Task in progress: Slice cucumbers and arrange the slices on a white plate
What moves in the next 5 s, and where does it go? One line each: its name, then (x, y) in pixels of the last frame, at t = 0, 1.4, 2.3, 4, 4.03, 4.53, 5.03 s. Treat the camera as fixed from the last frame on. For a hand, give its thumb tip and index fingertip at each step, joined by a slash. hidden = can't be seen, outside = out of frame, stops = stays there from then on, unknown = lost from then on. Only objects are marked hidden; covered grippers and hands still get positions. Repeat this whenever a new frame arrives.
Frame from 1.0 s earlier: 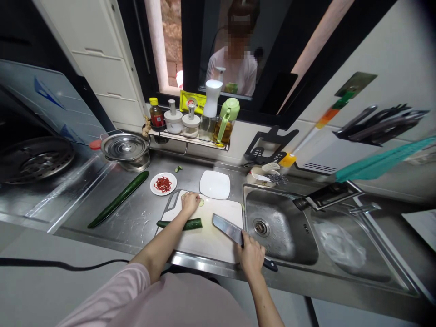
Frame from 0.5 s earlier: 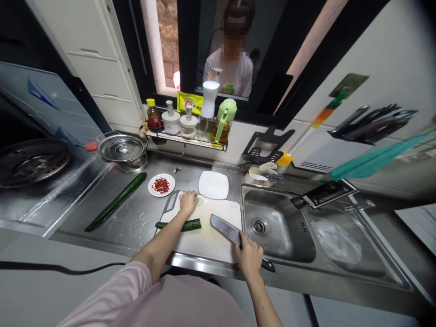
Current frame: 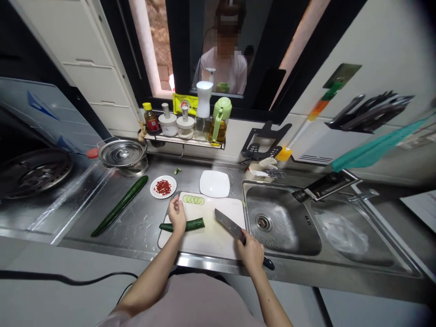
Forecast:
cleaver with black handle: (236, 231) (215, 228) (208, 228) (206, 224) stops
left hand: (180, 201)/(179, 198) (195, 225)/(201, 219) stops
right hand: (241, 240)/(243, 230) (221, 238)/(220, 237) (216, 244)/(212, 242) (212, 240)/(208, 238) stops

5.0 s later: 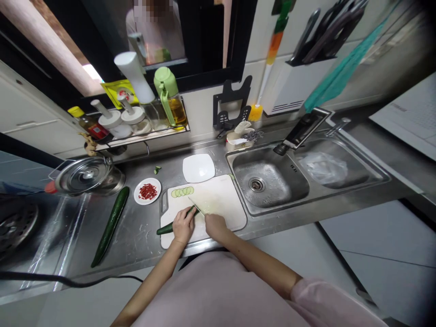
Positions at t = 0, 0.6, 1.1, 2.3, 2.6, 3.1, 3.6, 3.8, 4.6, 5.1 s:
cleaver with black handle: (200, 210) (200, 209) (201, 209) (229, 219) (232, 217) (232, 213) (229, 211) (229, 211) (229, 210) (220, 206)
thin cucumber slice: hidden hidden hidden (213, 212) (214, 205) (197, 191) stops
left hand: (190, 216)/(195, 208) (190, 216)/(195, 208) (190, 215)/(194, 208) (210, 210)/(211, 207) (210, 204)/(211, 204) (193, 190)/(194, 190) (189, 189)/(191, 189) (190, 189)/(190, 188) (179, 209)/(180, 206) (190, 214)/(193, 209)
right hand: (208, 223)/(206, 221) (208, 221)/(206, 221) (211, 218)/(207, 218) (231, 223)/(227, 208) (236, 223)/(233, 208) (241, 221)/(238, 207) (240, 220)/(237, 206) (239, 219)/(236, 206) (237, 218)/(236, 205) (227, 214)/(227, 214)

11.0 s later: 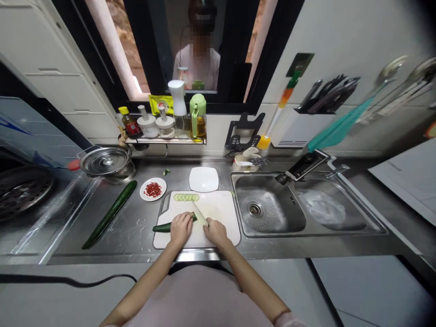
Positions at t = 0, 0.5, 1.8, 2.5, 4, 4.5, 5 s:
cleaver with black handle: (202, 216) (213, 208) (232, 223) (233, 223) (212, 219) (201, 220) (200, 221)
thin cucumber slice: hidden (208, 201) (207, 206) (201, 198) stops
left hand: (191, 219)/(194, 214) (189, 214)/(189, 206) (203, 205)/(205, 206) (196, 195)/(198, 197) (188, 216)/(191, 212) stops
right hand: (206, 225)/(206, 223) (221, 220)/(219, 207) (239, 235)/(237, 224) (238, 234)/(239, 224) (214, 224)/(214, 228) (208, 230)/(207, 228) (207, 232)/(205, 233)

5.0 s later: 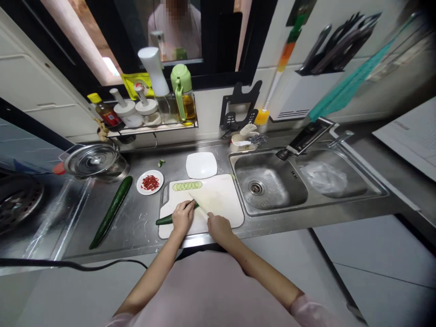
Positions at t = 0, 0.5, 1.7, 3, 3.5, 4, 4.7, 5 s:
cleaver with black handle: (202, 209) (201, 208) (199, 206) (200, 206) (200, 207) (199, 206) (209, 198) (214, 199)
left hand: (191, 206)/(195, 202) (191, 207)/(195, 203) (192, 208)/(195, 204) (192, 208)/(195, 202) (192, 208)/(195, 202) (192, 208)/(195, 202) (191, 207)/(192, 202) (196, 195)/(195, 187)
right hand: (211, 219)/(210, 219) (211, 221)/(208, 221) (208, 220)/(205, 219) (209, 220)/(206, 218) (208, 218)/(206, 218) (207, 219)/(205, 217) (215, 209)/(217, 196) (219, 210)/(219, 197)

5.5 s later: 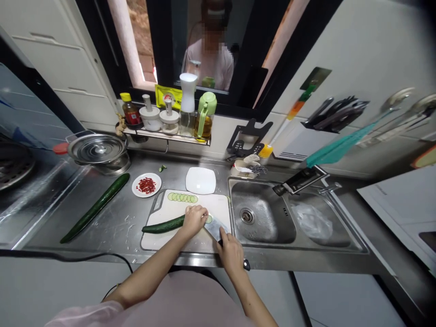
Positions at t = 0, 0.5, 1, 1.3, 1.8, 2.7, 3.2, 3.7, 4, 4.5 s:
cleaver with black handle: (219, 234) (222, 232) (222, 231) (222, 231) (219, 227) (213, 224) stops
partly cut cucumber: (166, 226) (166, 226) (166, 226) (166, 226) (166, 225) (150, 209) (147, 206) (147, 207) (145, 207) (145, 204)
thin cucumber slice: (208, 219) (199, 202) stops
left hand: (207, 216)/(207, 216) (195, 199)/(196, 201) (195, 196)/(195, 197) (195, 196)/(195, 198) (187, 213)/(186, 211) (159, 208)/(156, 199) (156, 204)/(153, 196) (157, 204)/(153, 196) (155, 202)/(151, 194) (151, 206)/(151, 193)
right hand: (220, 241)/(221, 228) (225, 243)/(228, 233) (225, 243)/(229, 233) (224, 242)/(228, 232) (222, 238)/(225, 229) (215, 235)/(220, 227) (216, 235)/(221, 228) stops

